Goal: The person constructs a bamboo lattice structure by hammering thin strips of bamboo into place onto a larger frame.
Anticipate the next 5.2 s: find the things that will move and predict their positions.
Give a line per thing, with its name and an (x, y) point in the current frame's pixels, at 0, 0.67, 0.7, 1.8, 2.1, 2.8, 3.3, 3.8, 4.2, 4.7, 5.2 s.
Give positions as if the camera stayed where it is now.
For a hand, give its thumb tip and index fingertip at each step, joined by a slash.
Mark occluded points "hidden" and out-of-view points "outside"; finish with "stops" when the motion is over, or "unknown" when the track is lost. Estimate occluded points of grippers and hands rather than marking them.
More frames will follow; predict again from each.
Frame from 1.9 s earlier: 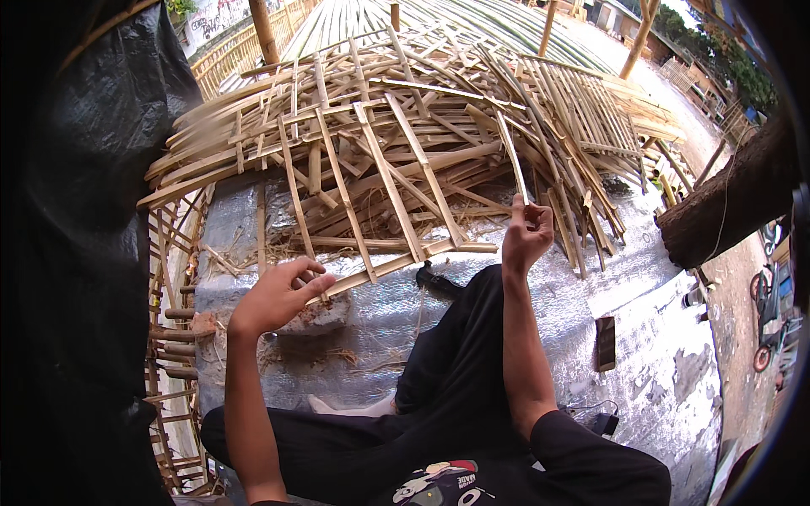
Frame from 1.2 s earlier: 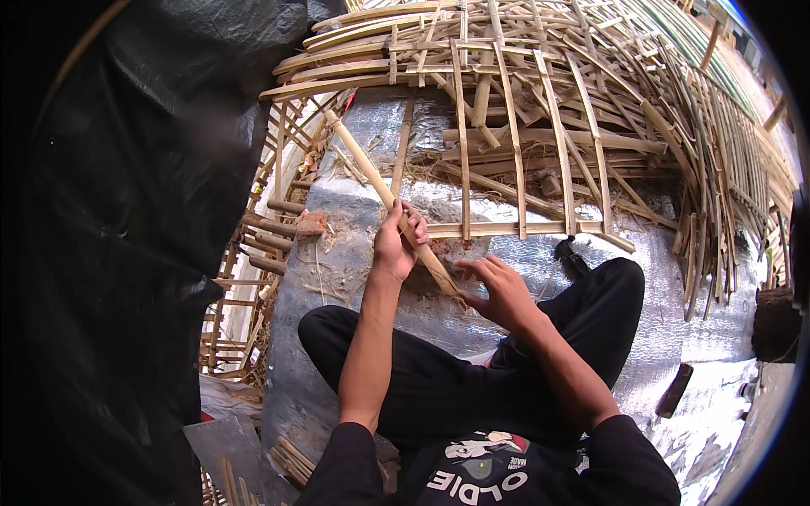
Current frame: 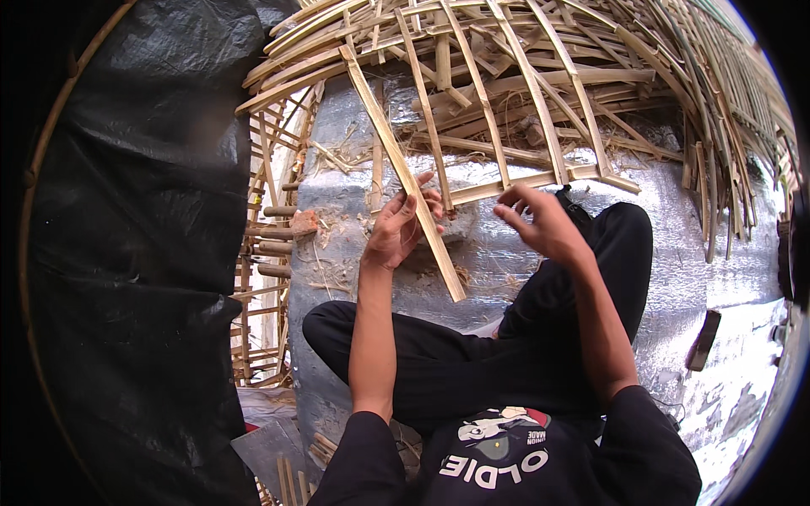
flat bamboo strip: (405, 176) (423, 183) (425, 186) (447, 215) (435, 201) stops
black multi-tool hammer: (573, 210) (573, 210) (573, 210) (573, 210) (525, 243) (512, 228) (498, 226) (505, 229) (502, 223) (484, 219) (478, 212)
left hand: (411, 195)/(428, 176) (432, 195)/(447, 188) (432, 196)/(446, 189) (444, 203)/(432, 209) (447, 222)/(436, 200) (476, 250)/(465, 207) (480, 225)/(474, 204) (494, 237)/(502, 229) (487, 225)/(498, 217) (498, 248)/(494, 217) (499, 239)/(490, 211)
right hand: (502, 210)/(505, 206) (639, 202)/(632, 206) (639, 202)/(633, 206) (566, 164)/(566, 162) (543, 241)/(553, 219) (524, 239)/(525, 228) (518, 216)/(511, 220) (514, 206)/(511, 211) (523, 201)/(515, 191) (495, 228)/(492, 197) (493, 223)/(490, 210)

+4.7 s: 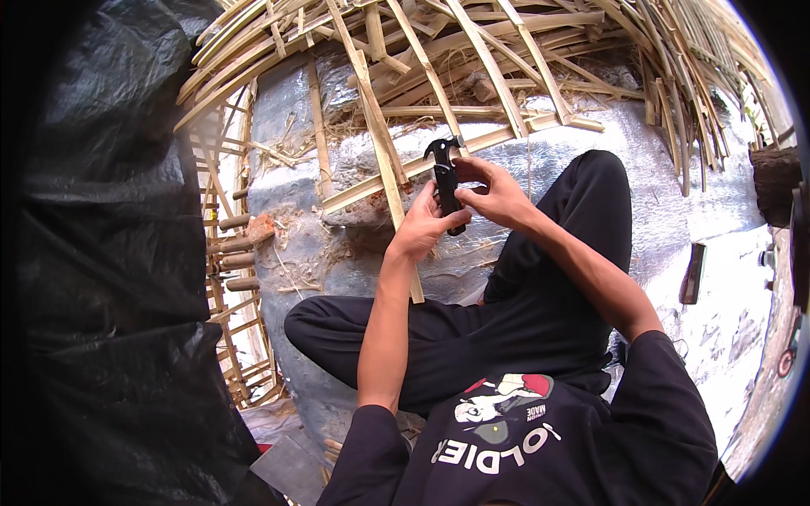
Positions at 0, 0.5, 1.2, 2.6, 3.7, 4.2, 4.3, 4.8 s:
black multi-tool hammer: (447, 185) (430, 181) (422, 188) (394, 214) (333, 242) (363, 221) (363, 222) (374, 214)
left hand: (467, 213)/(457, 182) (466, 204)/(452, 176) (460, 197)/(449, 171) (434, 173)/(443, 161) (401, 170)/(408, 151) (421, 170)/(427, 153) (424, 172)/(431, 155) (429, 172)/(437, 154)
right hand: (460, 192)/(451, 161) (457, 188)/(451, 175) (459, 186)/(454, 183) (458, 195)/(453, 185) (445, 184)/(436, 171) (451, 188)/(447, 178) (451, 189)/(448, 180) (452, 192)/(458, 189)

